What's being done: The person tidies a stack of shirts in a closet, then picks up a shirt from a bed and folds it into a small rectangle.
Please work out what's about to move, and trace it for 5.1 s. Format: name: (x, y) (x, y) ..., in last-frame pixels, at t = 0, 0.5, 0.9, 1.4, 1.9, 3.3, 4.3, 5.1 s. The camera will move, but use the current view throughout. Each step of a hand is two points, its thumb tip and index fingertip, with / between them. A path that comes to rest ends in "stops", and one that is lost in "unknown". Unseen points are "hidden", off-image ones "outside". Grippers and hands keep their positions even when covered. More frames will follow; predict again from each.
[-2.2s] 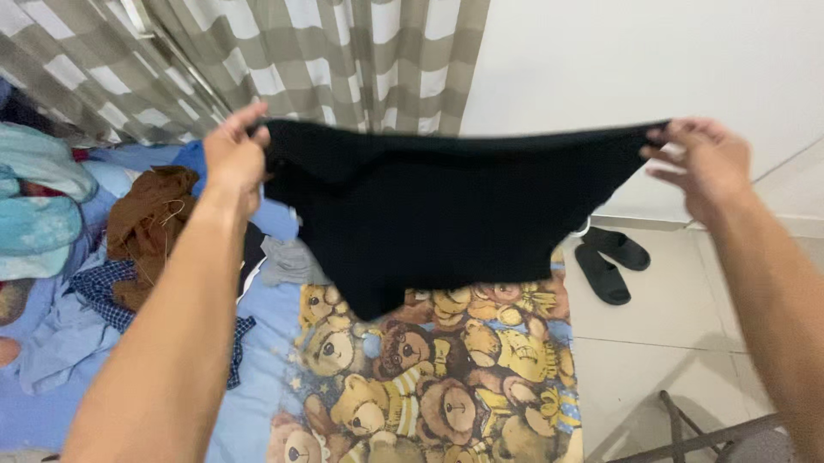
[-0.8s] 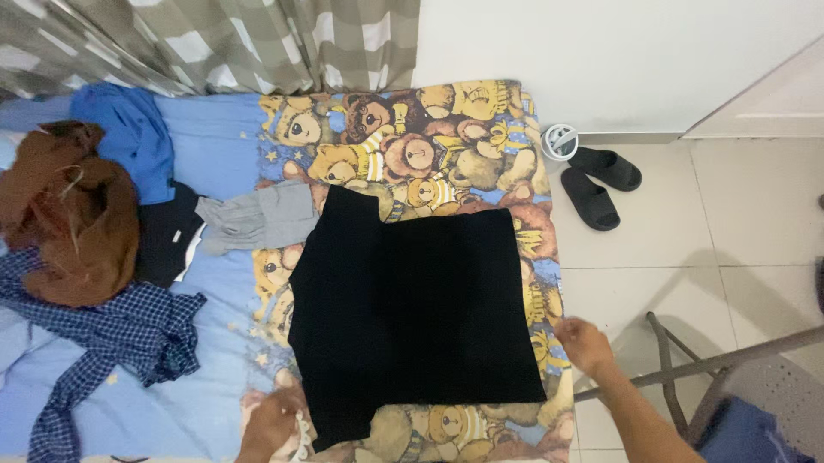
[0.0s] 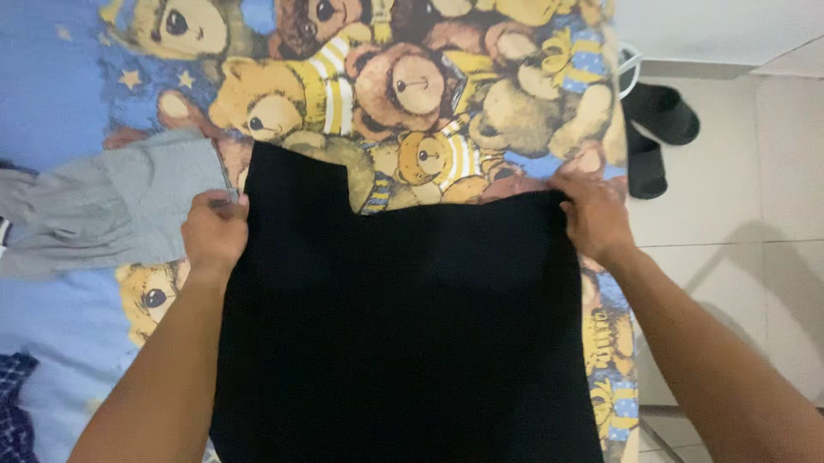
black T-shirt: (399, 345) (409, 338) (408, 328) (400, 349) (397, 342) (419, 330) (416, 366) (411, 341)
left hand: (249, 203)/(235, 202) (234, 201)/(224, 197) (236, 190)/(223, 185) (194, 376)/(185, 379) outside outside outside outside
right hand: (562, 204)/(553, 179) (582, 202)/(582, 206) (594, 192)/(597, 191) (581, 337)/(594, 342) (574, 429)/(584, 432) (606, 462)/(606, 454) outside (601, 461)/(596, 439)

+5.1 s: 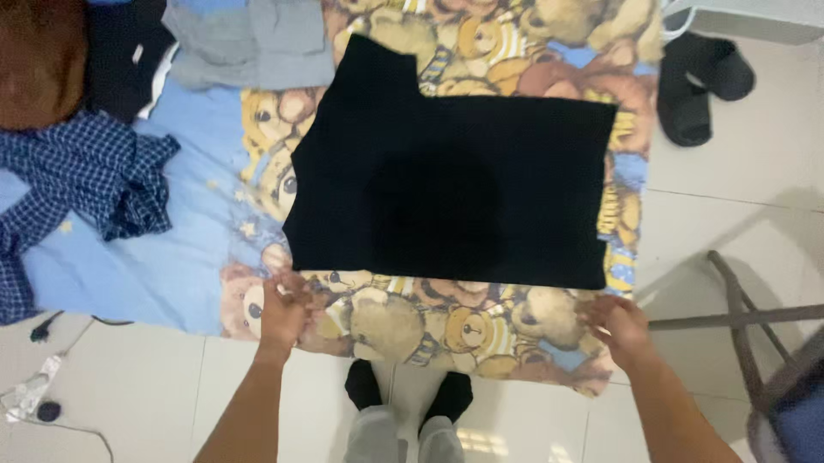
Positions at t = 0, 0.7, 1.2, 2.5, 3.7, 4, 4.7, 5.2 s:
black T-shirt: (447, 195) (454, 205) (451, 241) (441, 223) (443, 224) (441, 224) (442, 225) (438, 231)
left hand: (304, 302)/(292, 285) (297, 283)/(299, 288) (278, 286)/(273, 292) (308, 233)/(301, 231) (320, 228)/(311, 223) (295, 221)/(291, 220) (295, 295)/(294, 302) (283, 301)/(285, 304)
right hand: (598, 312)/(597, 301) (612, 295)/(619, 302) (573, 313)/(609, 308) (399, 230)/(413, 220) (547, 297)/(560, 288) (550, 298)/(566, 279) (593, 318)/(599, 326) (594, 317)/(609, 317)

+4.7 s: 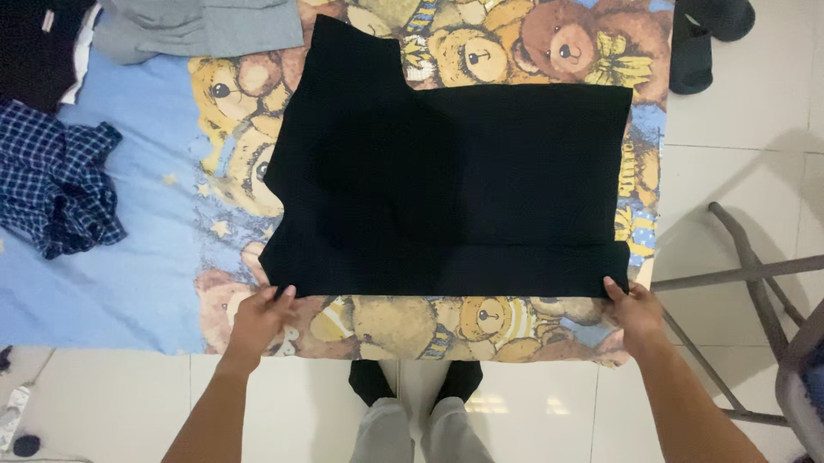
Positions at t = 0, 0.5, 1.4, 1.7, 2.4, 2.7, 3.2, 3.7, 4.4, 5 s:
black T-shirt: (444, 197) (440, 204) (441, 203) (425, 211) (418, 187) (442, 194) (442, 194) (433, 181) (430, 206) (422, 195)
left hand: (290, 290)/(290, 298) (278, 298)/(280, 301) (270, 288)/(256, 290) (420, 254)/(416, 241) (591, 233)/(581, 221) (491, 199)/(480, 180) (385, 142)/(379, 101) (312, 46)/(269, 14) (268, 93)/(246, 42) (310, 87)/(283, 70)
right hand: (606, 282)/(610, 289) (609, 282)/(622, 279) (597, 272)/(616, 282) (589, 276)/(600, 281) (587, 279)/(596, 287) (576, 231)/(589, 220) (481, 157)/(496, 116) (579, 74)/(598, 45) (622, 130)/(630, 118) (499, 91)/(504, 72)

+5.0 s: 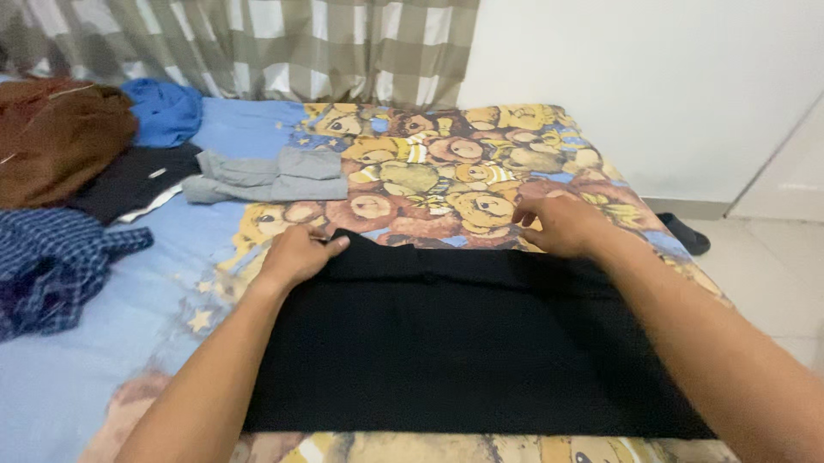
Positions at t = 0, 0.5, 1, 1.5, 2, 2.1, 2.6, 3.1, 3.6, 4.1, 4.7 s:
black T-shirt: (463, 337) (466, 343) (466, 336) (487, 319) outside hidden hidden hidden hidden hidden hidden
left hand: (344, 245)/(322, 240) (328, 230)/(329, 222) (318, 216)/(315, 219) (294, 189)/(292, 183) outside outside unknown
right hand: (525, 234)/(524, 224) (666, 287)/(680, 293) (649, 261)/(654, 276) (678, 208)/(666, 232) outside outside unknown

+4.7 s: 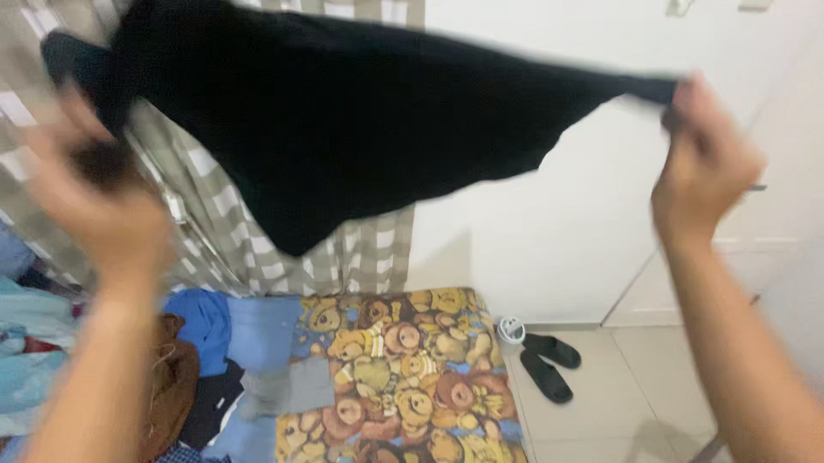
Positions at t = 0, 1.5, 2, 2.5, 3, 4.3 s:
black T-shirt: (348, 116) (413, 439) outside (418, 408) (416, 417) (425, 420)
left hand: (154, 176)/(138, 156) outside (287, 384)/(279, 395) (359, 384)/(350, 374) outside (499, 443)/(520, 448)
right hand: (673, 127)/(672, 110) outside/(598, 462) (551, 384)/(548, 386) (503, 392)/(519, 383) outside outside

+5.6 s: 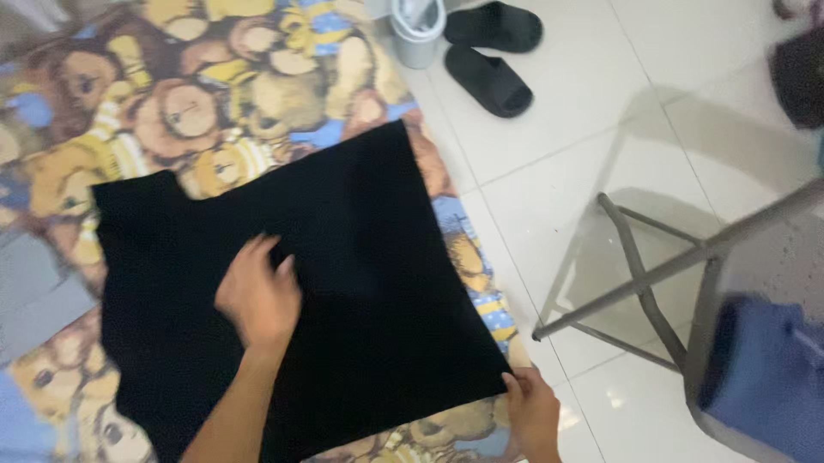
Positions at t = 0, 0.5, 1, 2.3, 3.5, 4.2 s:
black T-shirt: (303, 309) (324, 302) (314, 294) (309, 331) (313, 325) (320, 355)
left hand: (286, 270)/(269, 247) (219, 454)/outside outside outside/(136, 461) outside outside
right hand: (506, 377)/(513, 376) (515, 370)/(526, 373) (509, 355)/(518, 359) (522, 312)/(531, 309) (502, 339)/(513, 340) (510, 369)/(522, 365)

